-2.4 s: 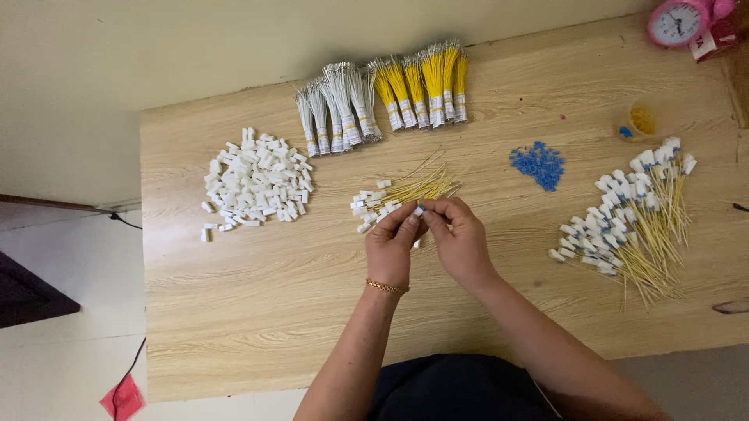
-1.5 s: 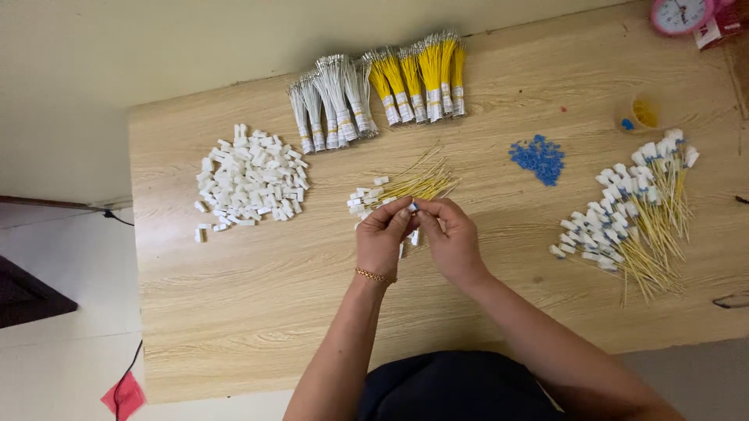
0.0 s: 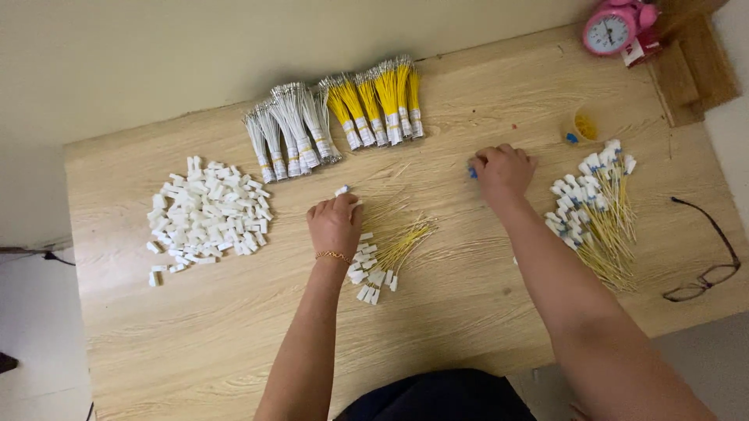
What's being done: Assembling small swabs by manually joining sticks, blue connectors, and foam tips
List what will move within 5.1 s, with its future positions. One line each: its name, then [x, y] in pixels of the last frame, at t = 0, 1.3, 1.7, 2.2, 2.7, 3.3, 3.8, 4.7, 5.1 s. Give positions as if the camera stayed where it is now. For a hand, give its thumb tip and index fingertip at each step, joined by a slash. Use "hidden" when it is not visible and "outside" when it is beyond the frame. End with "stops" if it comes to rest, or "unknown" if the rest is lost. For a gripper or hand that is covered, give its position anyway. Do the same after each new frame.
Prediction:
white-tipped yellow swab: hidden [377, 218] [371, 216] [331, 197] [335, 202] stops
white-tipped yellow swab: hidden hidden hidden hidden hidden [346, 218] [347, 204] [381, 219] [386, 220]
left hand: [360, 210]/[354, 202] [374, 223]/[373, 217] [367, 218]/[369, 215] [336, 190]/[332, 186] [350, 227]/[345, 219] [348, 225]/[343, 213] [348, 215]/[342, 203] [385, 231]/[374, 217] [389, 233]/[380, 221]
right hand: [477, 157]/[482, 157] [383, 208]/[383, 211] [379, 214]/[370, 219] [412, 206]/[413, 188] [498, 171]/[498, 163] [471, 159]/[473, 164] [418, 187]/[421, 180] [381, 211]/[393, 209] [383, 212]/[391, 214]

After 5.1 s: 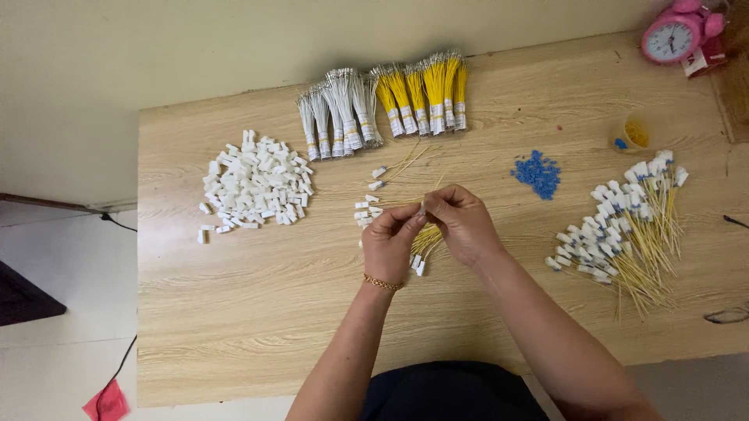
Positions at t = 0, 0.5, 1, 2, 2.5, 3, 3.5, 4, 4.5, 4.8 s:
white-tipped yellow swab: [421, 208] [416, 201] [411, 202] [355, 160] stops
white-tipped yellow swab: hidden hidden hidden hidden [381, 199] [396, 197] [409, 200] [406, 195] [383, 177] [378, 178]
left hand: [425, 217]/[418, 205] [413, 211]/[409, 200] [408, 209]/[406, 200] [376, 209]/[371, 198] [385, 204]/[379, 198] [395, 199]/[397, 191] [413, 207]/[410, 194] [403, 200]/[405, 191] [388, 179]/[386, 172] [369, 192]/[369, 175]
right hand: [421, 196]/[429, 198] [424, 193]/[422, 200] [428, 199]/[412, 198] [499, 164]/[504, 162] [425, 198]/[425, 195] [424, 190]/[421, 185] [419, 192]/[415, 191] [419, 208]/[408, 192] [464, 186]/[463, 170] [512, 185]/[522, 178]

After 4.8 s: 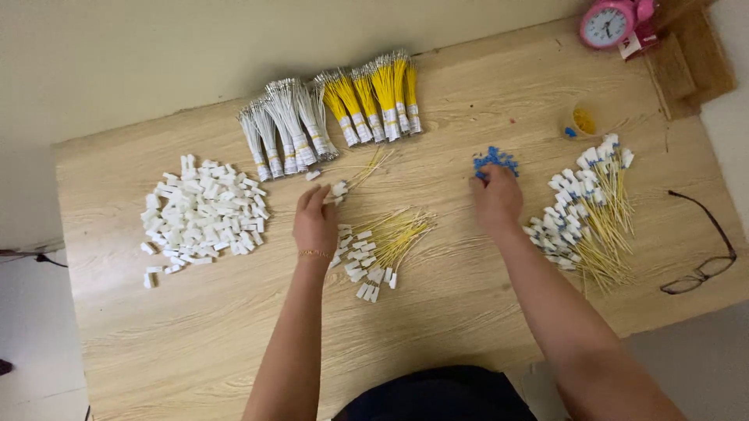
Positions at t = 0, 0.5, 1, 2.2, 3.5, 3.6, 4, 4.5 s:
white-tipped yellow swab: hidden hidden [352, 231] [365, 214] [365, 213] [361, 208] [332, 180] [332, 180]
left hand: [331, 205]/[329, 188] [341, 231]/[340, 224] [354, 238]/[348, 230] [354, 218]/[357, 213] [360, 215]/[364, 207] [358, 212]/[361, 208] [353, 226]/[341, 216] [354, 226]/[352, 213]
right hand: [475, 180]/[484, 172] [479, 173]/[481, 174] [399, 215]/[392, 206] [379, 219]/[380, 208] [373, 230]/[363, 213] [371, 232]/[360, 207] [459, 199]/[461, 182] [483, 175]/[481, 161]

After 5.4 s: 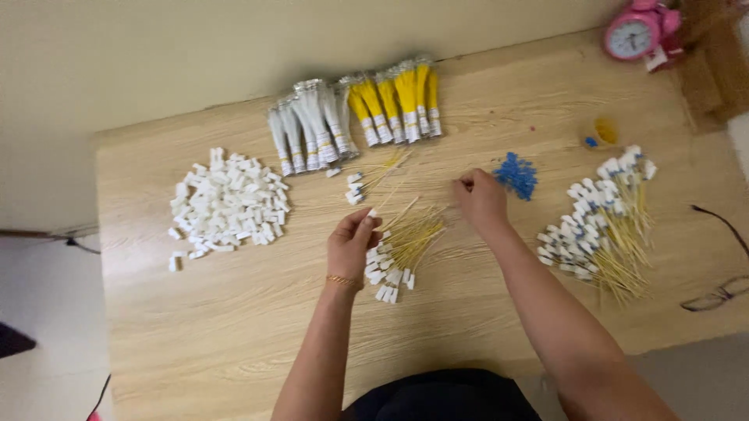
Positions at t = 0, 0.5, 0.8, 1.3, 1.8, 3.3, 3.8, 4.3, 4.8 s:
white-tipped yellow swab: [372, 214] [387, 213] [386, 211] [388, 206] [386, 207] [349, 203] stops
pile of small blue connectors: [516, 175] [516, 175] [516, 175] [516, 175] [516, 175] [516, 175] [512, 171] [470, 141] [470, 156]
left hand: [370, 220]/[370, 212] [387, 221]/[384, 208] [382, 217]/[382, 206] [386, 211]/[385, 202] [387, 209]/[386, 200] [374, 245]/[364, 238] [367, 238]/[366, 229] [358, 242]/[353, 228] [358, 229]/[359, 218]
right hand: [456, 184]/[462, 184] [388, 210]/[395, 203] [387, 216]/[388, 205] [391, 219]/[390, 200] [386, 222]/[385, 202] [475, 176]/[472, 166] [498, 175]/[535, 168] [468, 162]/[471, 147] [447, 173]/[452, 172]

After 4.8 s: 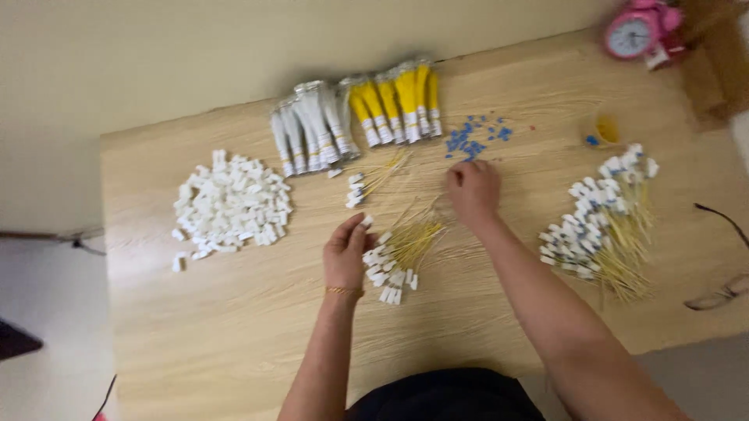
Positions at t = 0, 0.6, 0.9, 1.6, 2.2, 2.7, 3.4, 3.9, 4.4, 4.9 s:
white-tipped yellow swab: [366, 221] [391, 217] [396, 213] [393, 212] [365, 205] [365, 207] [365, 207] hidden hidden hidden
white-tipped yellow swab: hidden hidden hidden hidden hidden hidden [386, 234] [382, 207] [392, 212] [387, 207]
left hand: [362, 228]/[362, 218] [383, 225]/[384, 213] [391, 221]/[392, 208] [383, 215]/[386, 205] [356, 211]/[356, 195] [371, 247]/[363, 234] [386, 239]/[382, 234] [382, 215]/[380, 207] [389, 218]/[392, 205] [382, 215]/[387, 202]
right hand: [451, 173]/[455, 171] [398, 212]/[398, 209] [399, 209]/[396, 205] [397, 218]/[394, 207] [494, 193]/[500, 181] [484, 179]/[487, 179] [401, 220]/[402, 213] [401, 204]/[406, 198] [391, 201]/[395, 193] [397, 206]/[391, 195]

